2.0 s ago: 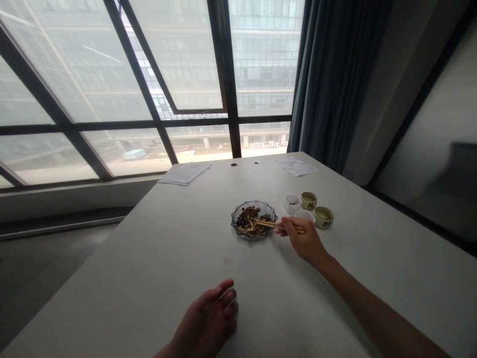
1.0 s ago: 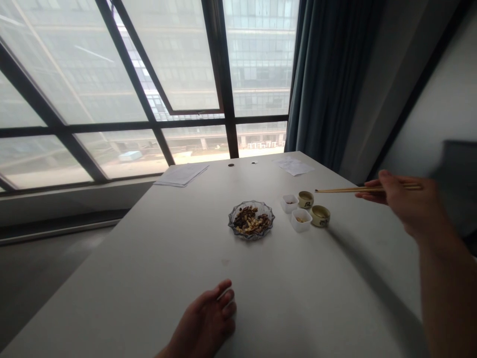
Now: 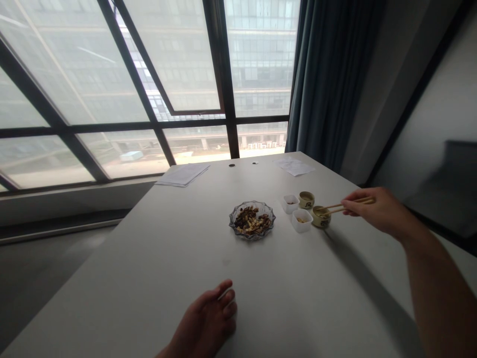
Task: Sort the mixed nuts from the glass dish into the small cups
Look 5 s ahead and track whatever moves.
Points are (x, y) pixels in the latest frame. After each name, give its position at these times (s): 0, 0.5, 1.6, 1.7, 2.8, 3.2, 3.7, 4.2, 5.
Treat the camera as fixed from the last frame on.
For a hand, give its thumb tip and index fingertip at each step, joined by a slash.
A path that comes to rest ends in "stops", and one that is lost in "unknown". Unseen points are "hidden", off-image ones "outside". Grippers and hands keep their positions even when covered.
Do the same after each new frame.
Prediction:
pair of wooden chopsticks: (347, 205) (345, 204) (278, 221) (277, 222) (283, 218) (331, 207) (331, 206) (301, 211) (285, 221)
pale nut: hidden hidden hidden hidden (259, 210) (302, 209) (305, 210) hidden hidden
right hand: (341, 202)/(342, 205) (339, 201)/(339, 204) (282, 214)/(277, 221) (280, 216)/(275, 223) (285, 214)/(283, 225) (328, 197)/(326, 203) (327, 197)/(327, 205) (300, 203)/(298, 212) (282, 215)/(285, 230)

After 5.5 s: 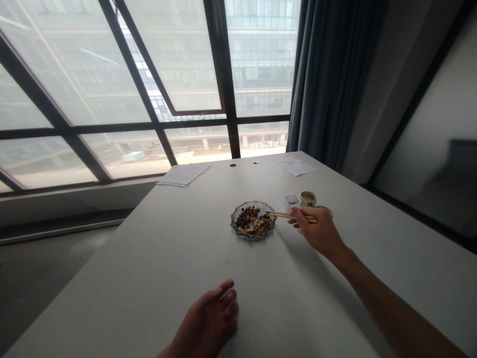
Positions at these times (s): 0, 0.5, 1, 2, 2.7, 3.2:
pair of wooden chopsticks: (291, 217) (317, 199) (315, 199) (288, 219) (320, 197) (321, 197)
small dark nut: (268, 213) (291, 195) hidden hidden hidden hidden
right hand: (290, 209)/(288, 219) (319, 189)/(316, 198) (316, 191)/(314, 199) (289, 209)/(287, 219) (326, 184)/(321, 195) (326, 182)/(321, 193)

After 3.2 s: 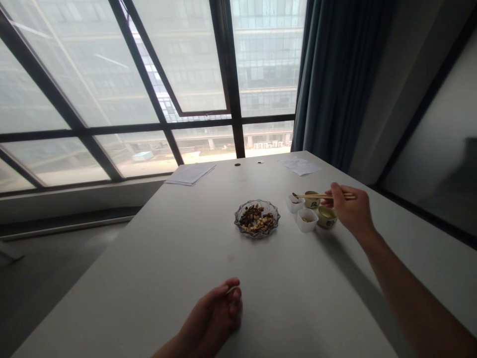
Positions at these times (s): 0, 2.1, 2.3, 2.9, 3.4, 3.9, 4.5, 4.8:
pair of wooden chopsticks: (325, 197) (332, 171) (334, 171) (323, 179) (329, 176) (326, 178) (317, 175) (291, 199)
small dark nut: (294, 195) (294, 178) (294, 181) (296, 189) (299, 187) (298, 189) hidden hidden
right hand: (330, 182)/(325, 193) (344, 149)/(336, 167) (342, 151)/(336, 167) (325, 162)/(324, 174) (330, 159)/(330, 172) (326, 162)/(326, 175) (321, 160)/(315, 173) (290, 185)/(288, 198)

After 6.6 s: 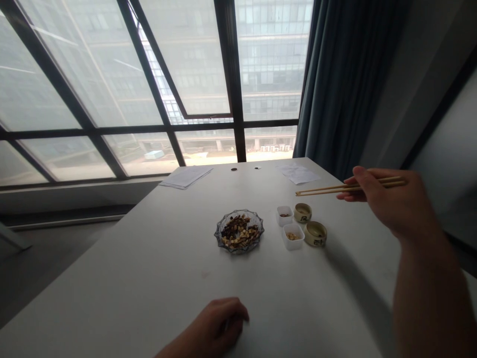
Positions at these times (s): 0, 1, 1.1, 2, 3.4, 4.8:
pair of wooden chopsticks: (349, 188) (328, 193) (325, 188) (258, 227) (332, 194) (271, 213)
right hand: (351, 167)/(346, 181) (322, 179)/(326, 187) (322, 175)/(323, 185) (256, 217)/(263, 232) (330, 179)/(331, 187) (269, 207)/(271, 217)

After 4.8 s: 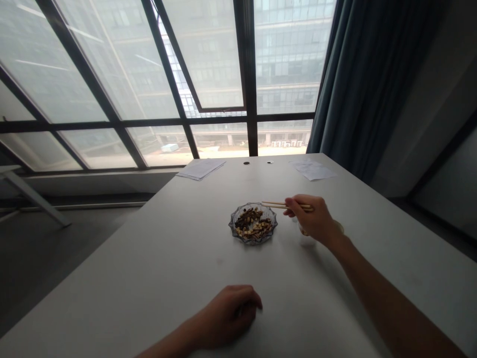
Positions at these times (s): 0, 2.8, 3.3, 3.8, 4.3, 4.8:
pair of wooden chopsticks: (286, 206) hidden (293, 207) (274, 218) (295, 204) (348, 214)
pale nut: hidden hidden hidden hidden (269, 199) (309, 220)

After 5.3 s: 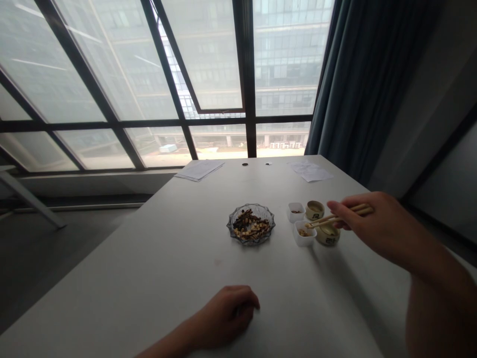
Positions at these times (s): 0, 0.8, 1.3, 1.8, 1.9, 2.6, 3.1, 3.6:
pair of wooden chopsticks: (339, 217) (297, 212) (276, 221) (275, 221) (275, 221) (276, 221) (275, 222) (292, 208)
right hand: (327, 206)/(333, 220) (291, 201)/(293, 217) (273, 213)/(282, 229) (272, 212)/(283, 230) (272, 211)/(283, 230) (273, 213)/(281, 228) (269, 214)/(278, 230) (290, 198)/(293, 214)

